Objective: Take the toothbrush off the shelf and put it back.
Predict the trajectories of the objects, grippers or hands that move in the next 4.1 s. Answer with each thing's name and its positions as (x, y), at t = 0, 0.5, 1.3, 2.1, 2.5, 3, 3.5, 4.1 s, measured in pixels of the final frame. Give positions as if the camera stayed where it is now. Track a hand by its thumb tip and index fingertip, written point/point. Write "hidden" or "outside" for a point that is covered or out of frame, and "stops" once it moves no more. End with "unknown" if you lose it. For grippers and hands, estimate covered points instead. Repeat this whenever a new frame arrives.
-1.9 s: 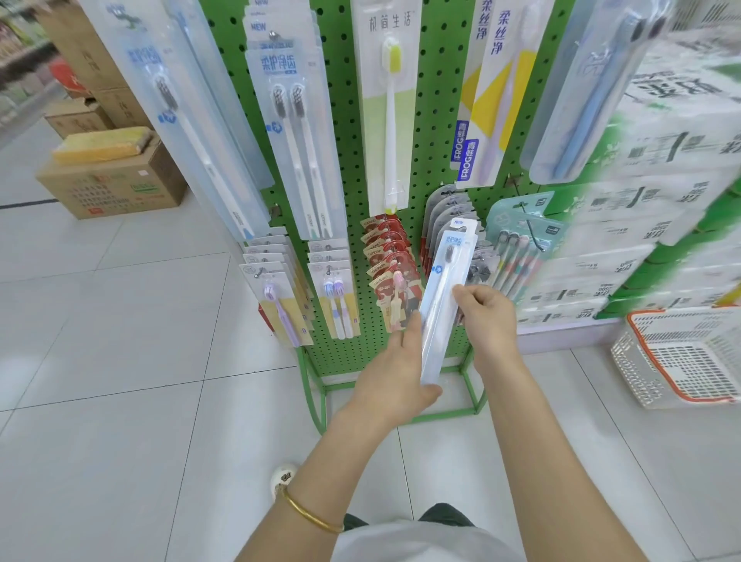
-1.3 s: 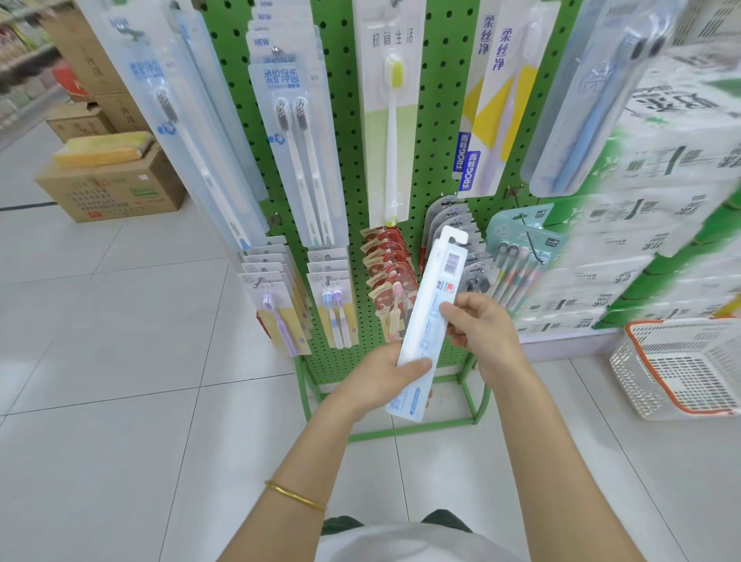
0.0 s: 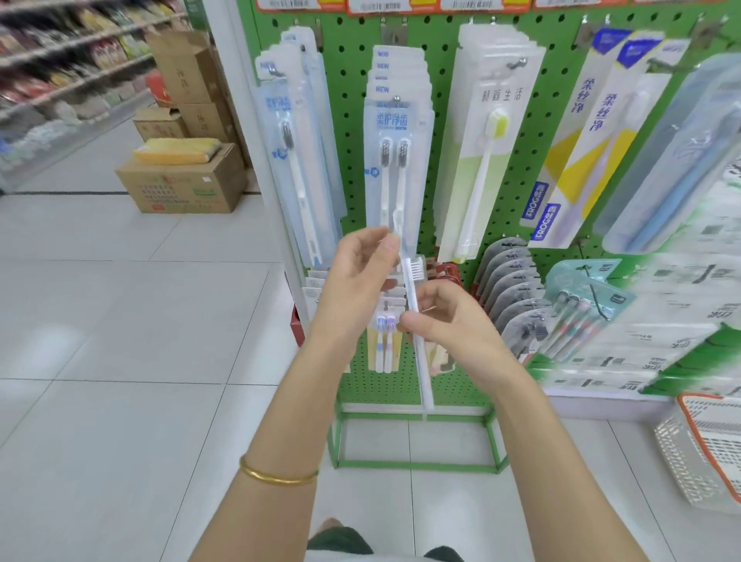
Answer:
single toothbrush in pale blue pack: (416, 330) (308, 204) (304, 191) (306, 172) (302, 173) stops
single toothbrush in pale blue pack: hidden hidden hidden hidden hidden (325, 120) (329, 132) (430, 309)
left hand: (393, 233)/(391, 232) (283, 130)/(278, 109) (273, 119)/(271, 98) (285, 116)/(280, 102) (276, 103)/(255, 74) (276, 90)/(228, 45) (298, 120)/(259, 76) (433, 266)/(436, 248)
right hand: (397, 317)/(406, 299) (286, 188)/(318, 182) (297, 166)/(312, 176) (325, 0)/outside (314, 21)/(315, 34) (342, 26)/(333, 24) (350, 33)/(360, 45) (452, 210)/(456, 224)

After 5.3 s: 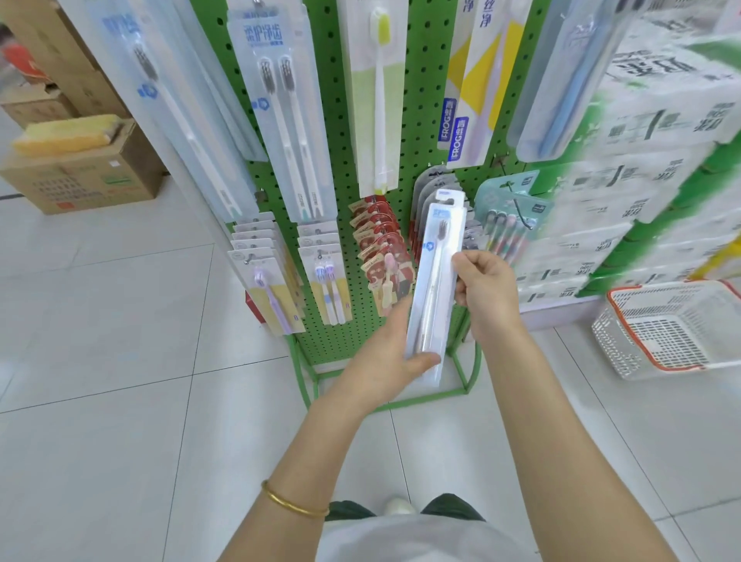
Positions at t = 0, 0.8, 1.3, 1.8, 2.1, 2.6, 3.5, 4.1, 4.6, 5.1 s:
single toothbrush in pale blue pack: (434, 290) (432, 275) (421, 277) (399, 302) (389, 304) (343, 285) (190, 136) (186, 129) (185, 111) (185, 112)
left hand: (447, 355)/(424, 291) (414, 350)/(422, 320) (417, 304)/(420, 329) (386, 223)/(381, 222) (363, 207)/(366, 207) (275, 168)/(282, 174) (111, 34)/(91, 15) (117, 34)/(107, 21) (119, 28)/(116, 17) (122, 31)/(120, 21)
right hand: (457, 256)/(453, 263) (446, 260)/(447, 256) (430, 259)/(428, 256) (406, 282)/(405, 277) (393, 286)/(395, 281) (319, 258)/(291, 256) (111, 125)/(184, 102) outside outside outside

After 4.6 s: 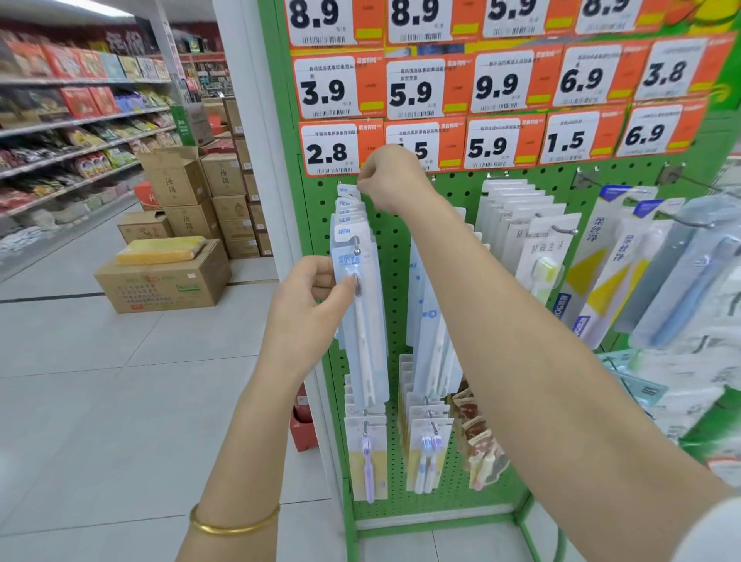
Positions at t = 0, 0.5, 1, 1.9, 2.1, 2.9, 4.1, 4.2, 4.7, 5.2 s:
single toothbrush in pale blue pack: hidden hidden (389, 268) (460, 372) (501, 460) (574, 535) (596, 477) (592, 467) (574, 477) (564, 524)
left hand: (351, 272)/(352, 266) (354, 275)/(352, 268) (350, 275)/(340, 262) (386, 338)/(363, 319) (480, 387)/(474, 370) (548, 430)/(553, 456) outside/(580, 485) outside/(582, 488) (579, 518)/(576, 514) (529, 421)/(529, 417)
right hand: (372, 182)/(362, 182) (364, 187)/(359, 187) (394, 183)/(403, 188) (481, 292)/(482, 311) (519, 370)/(525, 381) (575, 503)/(597, 536) (604, 455)/(602, 470) (599, 459)/(598, 468) (582, 477)/(580, 468) (566, 514)/(567, 508)

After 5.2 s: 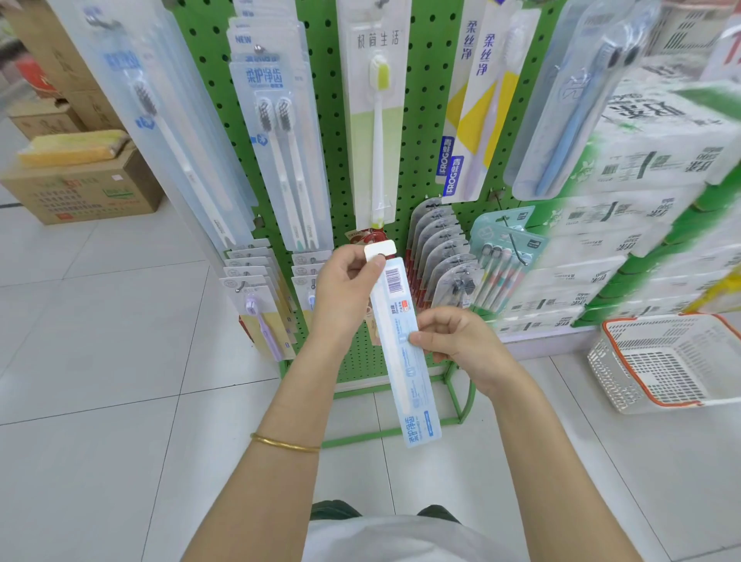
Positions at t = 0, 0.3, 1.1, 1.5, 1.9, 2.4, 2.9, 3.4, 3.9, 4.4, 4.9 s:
single toothbrush in pale blue pack: (402, 344) (400, 335) (390, 317) (289, 267) (187, 177) (184, 169) (188, 160) (194, 160) (193, 153) (180, 158) (180, 158)
left hand: (378, 258)/(381, 256) (371, 255)/(381, 254) (364, 264)/(369, 261) (249, 196)/(250, 182) (104, 90)/(97, 66) (115, 95)/(109, 72) (127, 88)/(121, 67) (136, 103)/(118, 75) (135, 112)/(97, 80) (240, 151)/(227, 108) (280, 153)/(264, 125)
right hand: (409, 338)/(408, 332) (406, 326)/(406, 328) (369, 328)/(389, 318) (288, 258)/(283, 248) (168, 155)/(170, 155) (166, 146)/(170, 148) (166, 118)/(156, 104) (172, 118)/(171, 109) (181, 153)/(190, 111) (315, 138)/(323, 106) (317, 134)/(311, 132)

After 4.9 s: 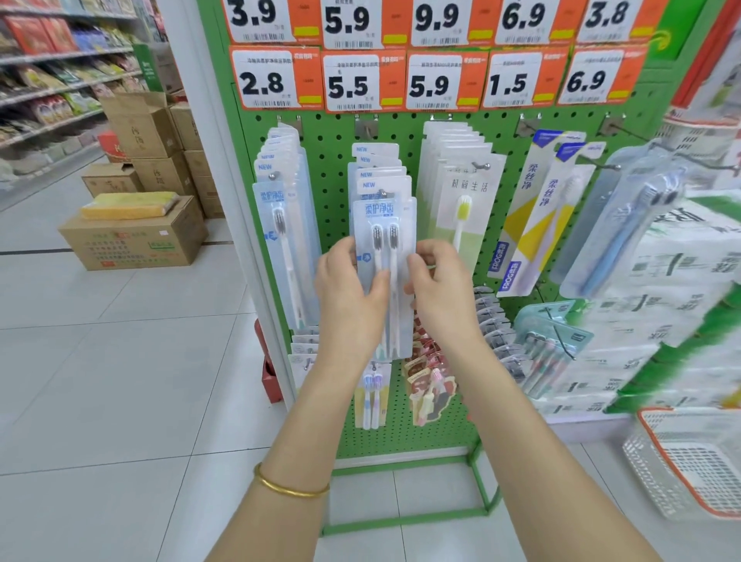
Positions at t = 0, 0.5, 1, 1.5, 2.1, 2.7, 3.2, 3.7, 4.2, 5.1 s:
twin toothbrush pack, pale blue: (387, 272) (391, 284) (445, 430) (453, 460) (500, 428) (485, 413) (466, 430) (453, 457) (449, 446) (426, 319)
left hand: (387, 268)/(367, 239) (387, 279)/(383, 252) (430, 363)/(423, 392) (449, 408)/(437, 405) (501, 518)/(475, 426) (478, 500)/(485, 439) (475, 444)/(477, 441) (430, 370)/(431, 374) (423, 353)/(433, 361) (426, 277)/(417, 274)
right hand: (413, 251)/(407, 248) (421, 262)/(415, 271) (462, 386)/(464, 402) (465, 419)/(483, 451) (517, 415)/(521, 437) (499, 410)/(506, 418) (480, 426)/(478, 434) (465, 443)/(471, 451) (460, 439)/(470, 448) (391, 341)/(438, 315)

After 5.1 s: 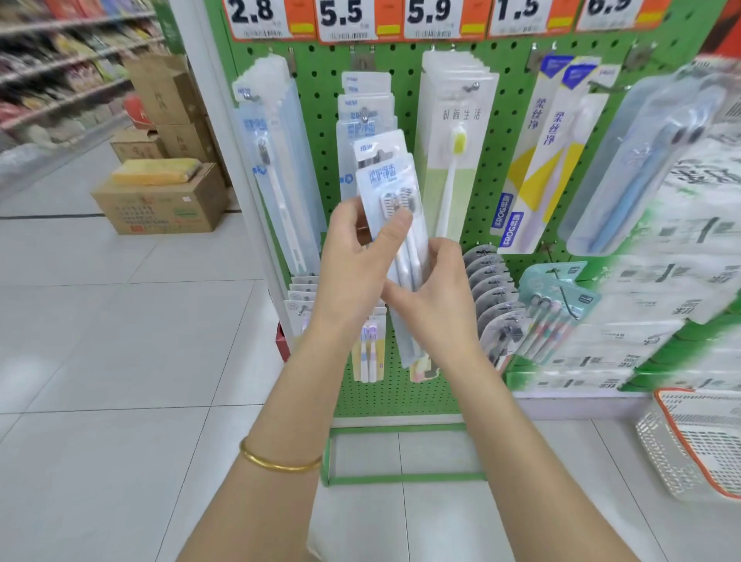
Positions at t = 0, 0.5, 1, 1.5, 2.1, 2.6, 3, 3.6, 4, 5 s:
twin toothbrush pack, pale blue: (399, 247) (380, 223) (369, 201) (369, 189) stops
twin toothbrush pack, pale blue: hidden hidden hidden hidden (394, 161) (409, 198) (429, 238) (449, 349) (445, 368) (492, 341)
left hand: (402, 204)/(394, 201) (380, 182)/(366, 167) (366, 179)/(355, 159) (366, 181)/(320, 124) (374, 193)/(367, 146) (380, 202)/(376, 153) (407, 219)/(392, 183) (457, 294)/(453, 290) (440, 295)/(437, 297) (481, 429)/(465, 340)
right hand: (369, 275)/(420, 252) (349, 238)/(402, 228) (412, 79)/(389, 64) (386, 75)/(375, 80) (406, 81)/(397, 83) (425, 97)/(401, 107) (450, 152)/(448, 145) (496, 281)/(492, 284) (460, 339)/(479, 365) (510, 330)/(510, 364)

